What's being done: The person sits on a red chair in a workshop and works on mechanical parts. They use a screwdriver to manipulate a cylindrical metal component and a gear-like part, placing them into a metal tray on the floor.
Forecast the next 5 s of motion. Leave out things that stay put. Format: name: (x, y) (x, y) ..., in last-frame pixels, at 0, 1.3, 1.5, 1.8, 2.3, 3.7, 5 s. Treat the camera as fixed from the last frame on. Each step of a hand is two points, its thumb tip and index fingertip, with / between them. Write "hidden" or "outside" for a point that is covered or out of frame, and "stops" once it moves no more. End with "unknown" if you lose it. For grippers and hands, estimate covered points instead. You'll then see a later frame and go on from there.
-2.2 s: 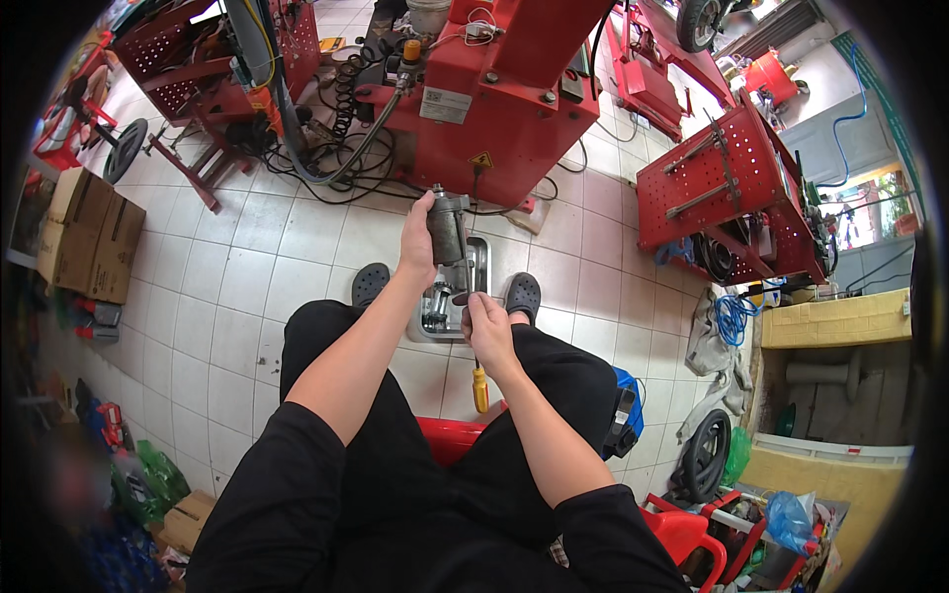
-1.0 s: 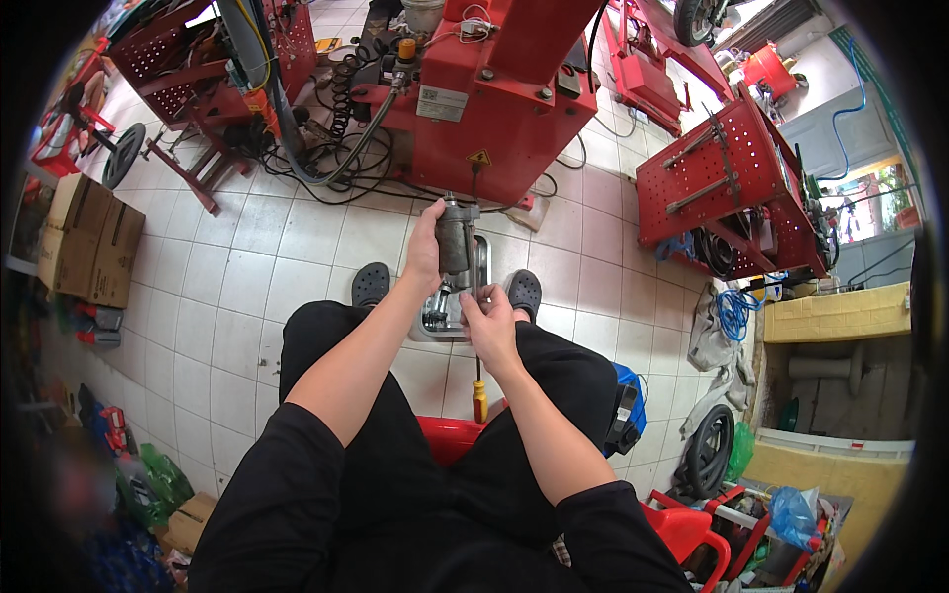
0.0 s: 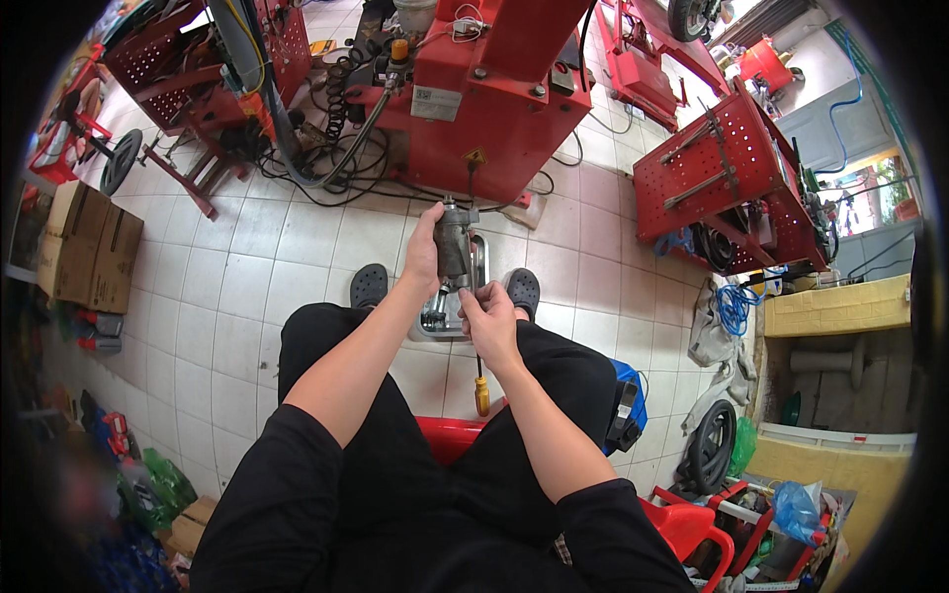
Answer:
large grey cylindrical starter motor: (452, 242) (427, 222) (429, 223) (431, 223) (439, 227) (448, 234) (475, 267)
long screwdriver with yellow and red handle: (474, 332) (476, 315) (476, 315) (477, 314) (471, 312) (481, 320) (504, 311)
left hand: (436, 203)/(464, 218) (399, 190)/(434, 197) (404, 190)/(437, 199) (405, 189)/(439, 197) (418, 191)/(447, 202) (427, 196)/(457, 207) (484, 237)/(472, 232)
right hand: (462, 290)/(471, 298) (466, 284)/(459, 294) (467, 283)/(460, 293) (467, 285)/(463, 295) (461, 288)/(460, 291) (464, 286)/(476, 290) (495, 265)/(494, 272)

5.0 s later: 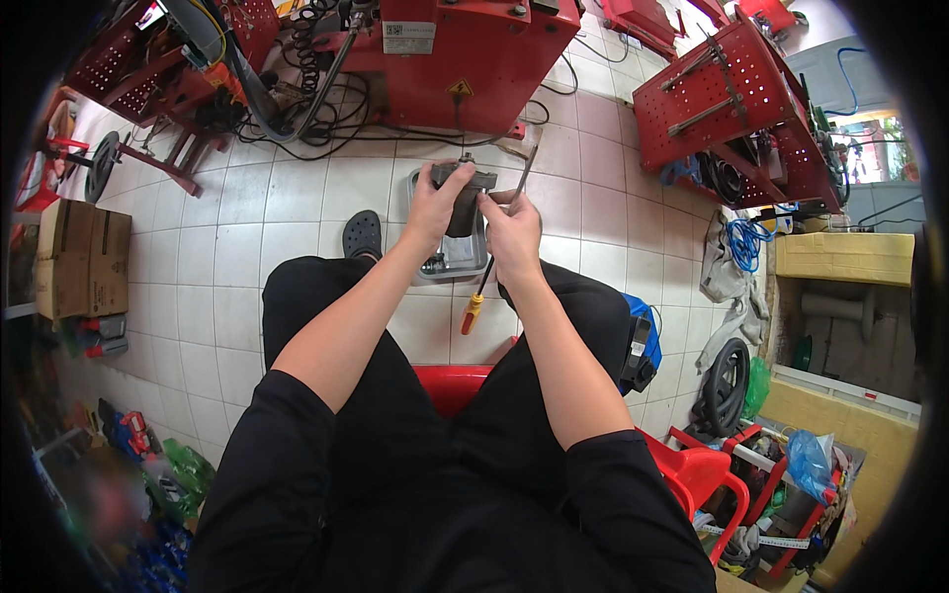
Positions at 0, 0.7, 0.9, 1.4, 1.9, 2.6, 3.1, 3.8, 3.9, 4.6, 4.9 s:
large grey cylindrical starter motor: (463, 199) (464, 198) (464, 198) (464, 199) (463, 201) (408, 177) (406, 187) stops
long screwdriver with yellow and red handle: (498, 245) (499, 241) (501, 240) (501, 239) (500, 239) (495, 245) (480, 268) (469, 298) (463, 274) (445, 281) (443, 280)
left hand: (469, 165)/(456, 162) (471, 170)/(453, 162) (468, 165)/(453, 164) (468, 168)/(453, 165) (463, 168)/(454, 170) (377, 146)/(408, 150) (372, 159)/(413, 163) (369, 156)/(411, 160) stops
right hand: (484, 195)/(484, 203) (485, 195)/(485, 200) (490, 194)/(485, 199) (484, 194)/(487, 200) (483, 195)/(482, 198) (479, 199)/(482, 203) (470, 272)/(476, 272) (464, 264)/(474, 268) (449, 263)/(460, 267) (424, 266)/(437, 269) (422, 265)/(437, 268)

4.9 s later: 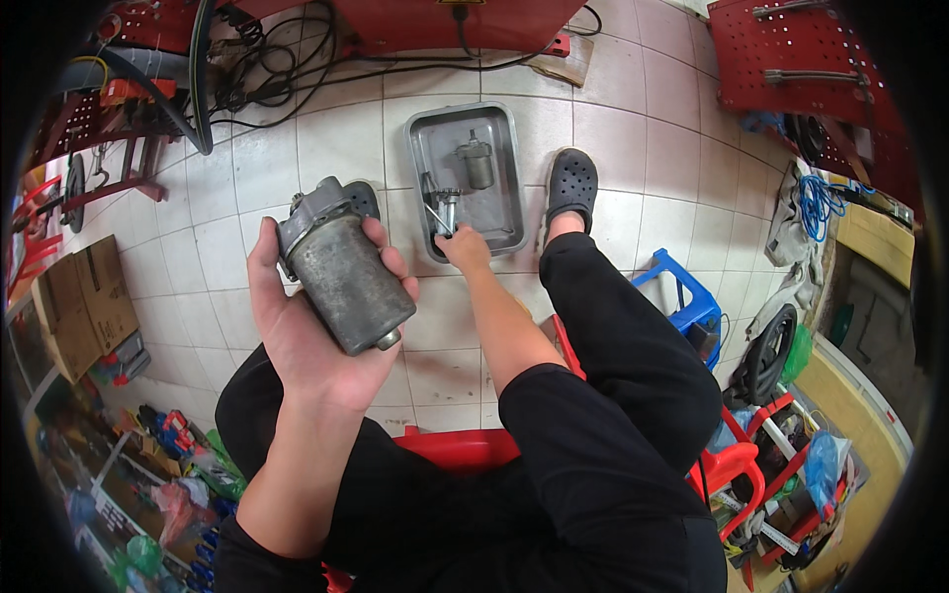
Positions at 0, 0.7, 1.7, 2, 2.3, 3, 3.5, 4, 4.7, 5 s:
large grey cylindrical starter motor: (346, 268) (338, 272) (309, 288) (315, 288) (334, 256) (359, 205) (368, 178) (369, 179) (369, 183) (359, 188)
long screwdriver with yellow and red handle: (467, 254) (483, 238) (492, 186) (484, 157) (519, 176) (461, 434) (459, 374) (453, 374) (456, 384) (448, 400)
small grey cylindrical motor: (476, 163) (476, 163) (445, 150) (448, 133) (445, 139) hidden hidden hidden hidden hidden
left hand: (266, 225)/(353, 204) (262, 227)/(344, 210) (219, 250)/(320, 203) (227, 245)/(319, 205) (251, 224)/(333, 201) (251, 183)/(358, 137) (278, 175)/(348, 130) (284, 179)/(354, 131) (285, 180)/(356, 134) (274, 182)/(353, 139)
right hand: (438, 239)/(459, 235) (465, 213)/(476, 225) (461, 156)/(469, 139) (460, 135)/(479, 129) (474, 109)/(493, 134) (420, 378)/(412, 399) (407, 302)/(410, 331) (402, 313)/(405, 341) (402, 319)/(409, 349) (400, 329)/(410, 364)

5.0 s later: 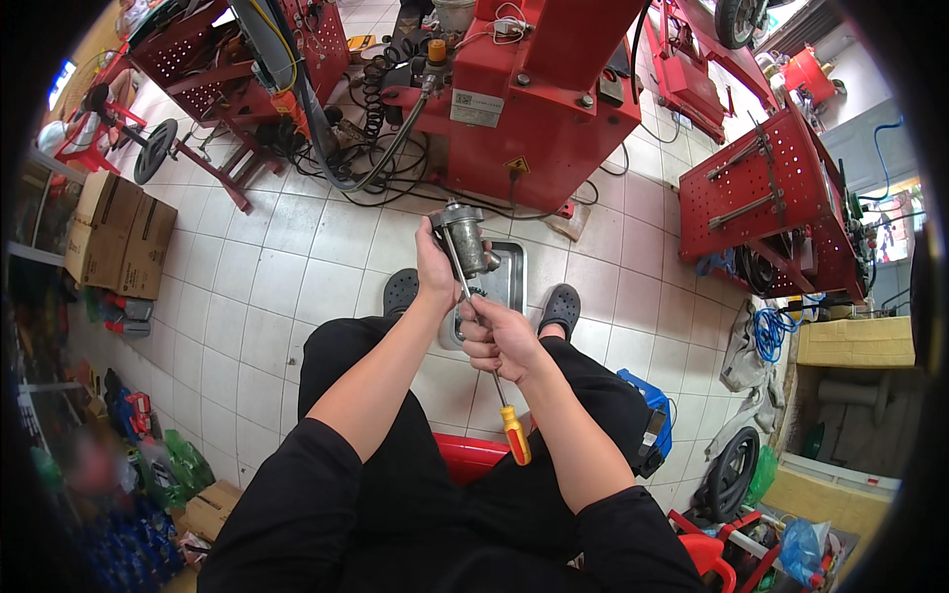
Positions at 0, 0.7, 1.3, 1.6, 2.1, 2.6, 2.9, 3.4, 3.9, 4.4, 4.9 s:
long screwdriver with yellow and red handle: (486, 347) (482, 304) (485, 330) stops
left hand: (426, 218)/(472, 215) (426, 219)/(442, 216) (432, 219)/(439, 214) (437, 218)/(445, 211) (461, 226)/(451, 210) (495, 243)/(458, 209) (484, 228)/(450, 211) (488, 232)/(444, 208) (433, 212)/(444, 210) stops
right hand: (475, 298)/(474, 317) (479, 292)/(477, 304) (476, 292)/(471, 301) (470, 293)/(471, 300) (480, 287)/(465, 301) (483, 292)/(468, 300) (477, 292)/(462, 302) (481, 295)/(469, 310) stops

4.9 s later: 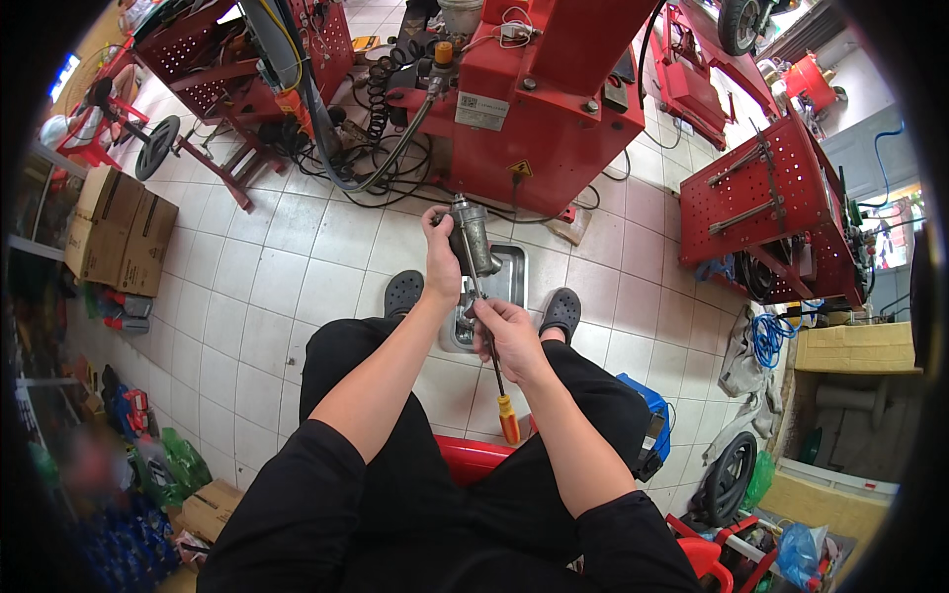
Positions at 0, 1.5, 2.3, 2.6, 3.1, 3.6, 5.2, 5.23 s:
large grey cylindrical starter motor: (473, 237) (484, 249) (489, 247) (480, 242) (468, 241) (450, 231) stops
long screwdriver with yellow and red handle: (488, 338) (492, 343) (491, 353) (484, 349) (514, 330) (500, 307) (497, 326) (497, 325)
left hand: (442, 217)/(451, 213) (462, 231)/(462, 218) (483, 234)/(467, 219) (470, 222)/(463, 220) (436, 218)/(466, 217) (421, 212)/(419, 205) (430, 221)/(426, 204) (429, 221)/(426, 204)
right hand: (480, 299)/(470, 316) (480, 292)/(482, 299) (477, 295)/(485, 297) (476, 299)/(473, 295) (517, 286)/(503, 303) (499, 299)/(502, 314) (481, 307)/(487, 312) (481, 307)/(486, 313)

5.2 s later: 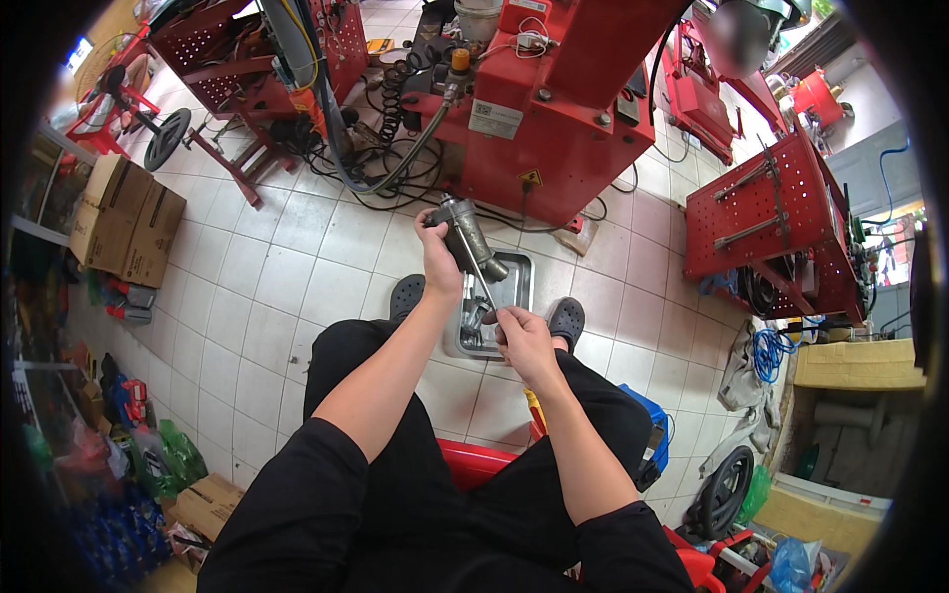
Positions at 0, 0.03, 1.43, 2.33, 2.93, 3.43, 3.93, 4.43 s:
large grey cylindrical starter motor: (467, 237) (467, 237) (504, 275) (483, 281) (475, 280) (486, 264) (500, 259) (479, 260)
long screwdriver with yellow and red handle: (504, 332) (504, 332) (529, 326) (533, 340) (517, 374) (552, 305) (564, 277) (541, 271)
left hand: (442, 226)/(439, 209) (442, 226)/(438, 209) (479, 242)/(501, 244) (475, 252)/(486, 263) (468, 256)/(486, 264) (483, 241)/(498, 247) (497, 242)/(507, 245) (491, 249)/(495, 254)
right hand: (490, 313)/(495, 319) (489, 314)/(494, 319) (509, 295)/(512, 281) (520, 308)/(523, 309) (519, 347)/(521, 353) (543, 292)/(540, 306) (555, 278)/(538, 295) (544, 277)/(525, 283)

